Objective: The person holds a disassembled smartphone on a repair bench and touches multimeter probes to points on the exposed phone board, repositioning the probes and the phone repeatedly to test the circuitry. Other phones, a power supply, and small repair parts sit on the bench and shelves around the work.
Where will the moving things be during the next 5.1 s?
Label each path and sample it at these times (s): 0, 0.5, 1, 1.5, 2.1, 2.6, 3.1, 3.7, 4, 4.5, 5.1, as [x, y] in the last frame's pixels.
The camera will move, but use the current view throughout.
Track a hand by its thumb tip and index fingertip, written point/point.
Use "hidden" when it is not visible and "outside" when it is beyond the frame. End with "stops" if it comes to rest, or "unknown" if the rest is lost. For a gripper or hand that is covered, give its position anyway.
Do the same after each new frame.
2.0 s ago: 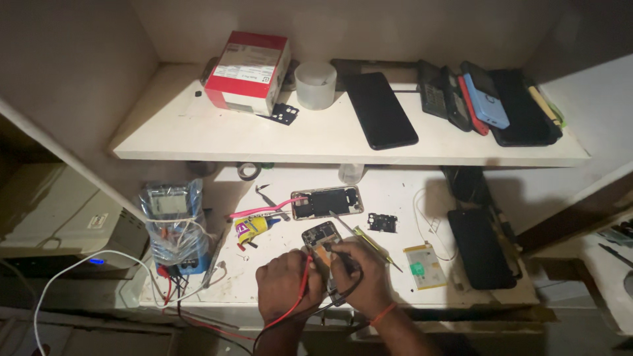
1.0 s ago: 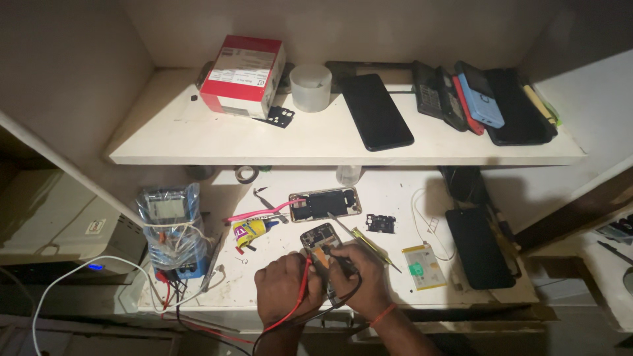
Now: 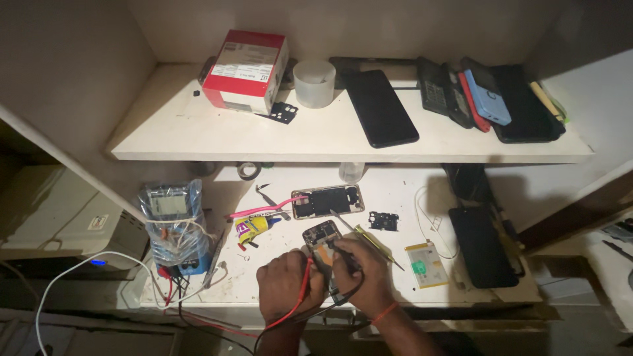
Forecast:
black multimeter probe: [345, 256] [345, 256] [344, 257] [343, 257] [345, 258] [327, 269] [321, 265] stops
right hand: [337, 256]/[337, 245] [338, 258]/[336, 246] [337, 259]/[335, 247] [336, 258]/[335, 247] [338, 257]/[335, 242] [330, 271]/[326, 253] [327, 275]/[324, 255] [329, 271]/[325, 252] stops

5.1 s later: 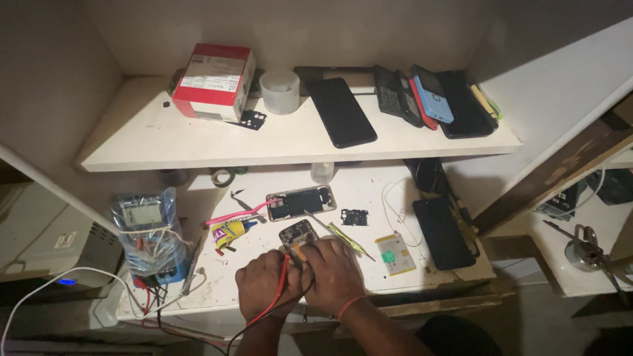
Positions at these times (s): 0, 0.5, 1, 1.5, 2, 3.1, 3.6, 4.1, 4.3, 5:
black multimeter probe: [298, 260] [298, 260] [299, 261] [298, 261] [299, 264] [311, 262] stops

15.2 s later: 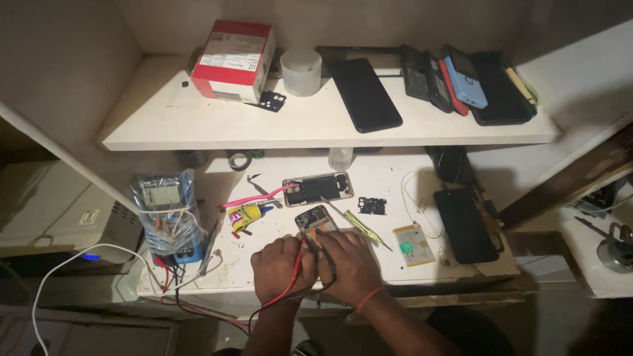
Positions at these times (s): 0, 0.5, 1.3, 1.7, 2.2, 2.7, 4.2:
red multimeter probe: [299, 259] [303, 257] [309, 255] [312, 253] [313, 253] [312, 256] [312, 291]
black multimeter probe: [326, 254] [333, 225] [332, 225] [333, 226] [333, 225] [333, 225] hidden
left hand: [306, 249]/[298, 248] [312, 250]/[298, 251] [318, 260]/[299, 253] [310, 257]/[298, 255] [310, 256]/[299, 255] [310, 260]/[299, 258] [325, 302]/[325, 281]
right hand: [323, 254]/[320, 234] [323, 246]/[328, 222] [327, 270]/[333, 218] [334, 262]/[330, 228] [333, 263]/[330, 230] [331, 262]/[329, 230] [362, 267]/[376, 215]

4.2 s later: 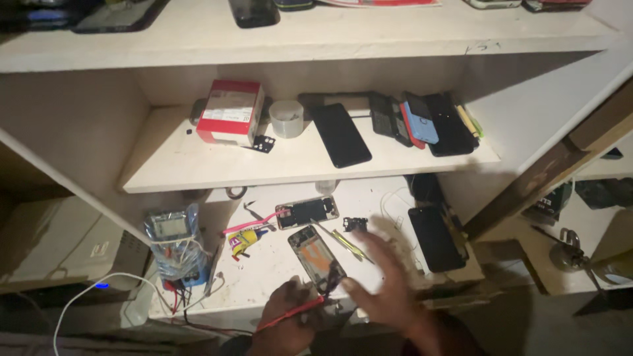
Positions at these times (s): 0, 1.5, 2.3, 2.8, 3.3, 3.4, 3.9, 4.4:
left hand: [318, 315]/[317, 295] [304, 284]/[295, 277] [304, 263]/[296, 269] [304, 270]/[295, 273] stops
right hand: [345, 280]/[355, 235] [419, 272]/[400, 146] [335, 273]/[342, 276] stops

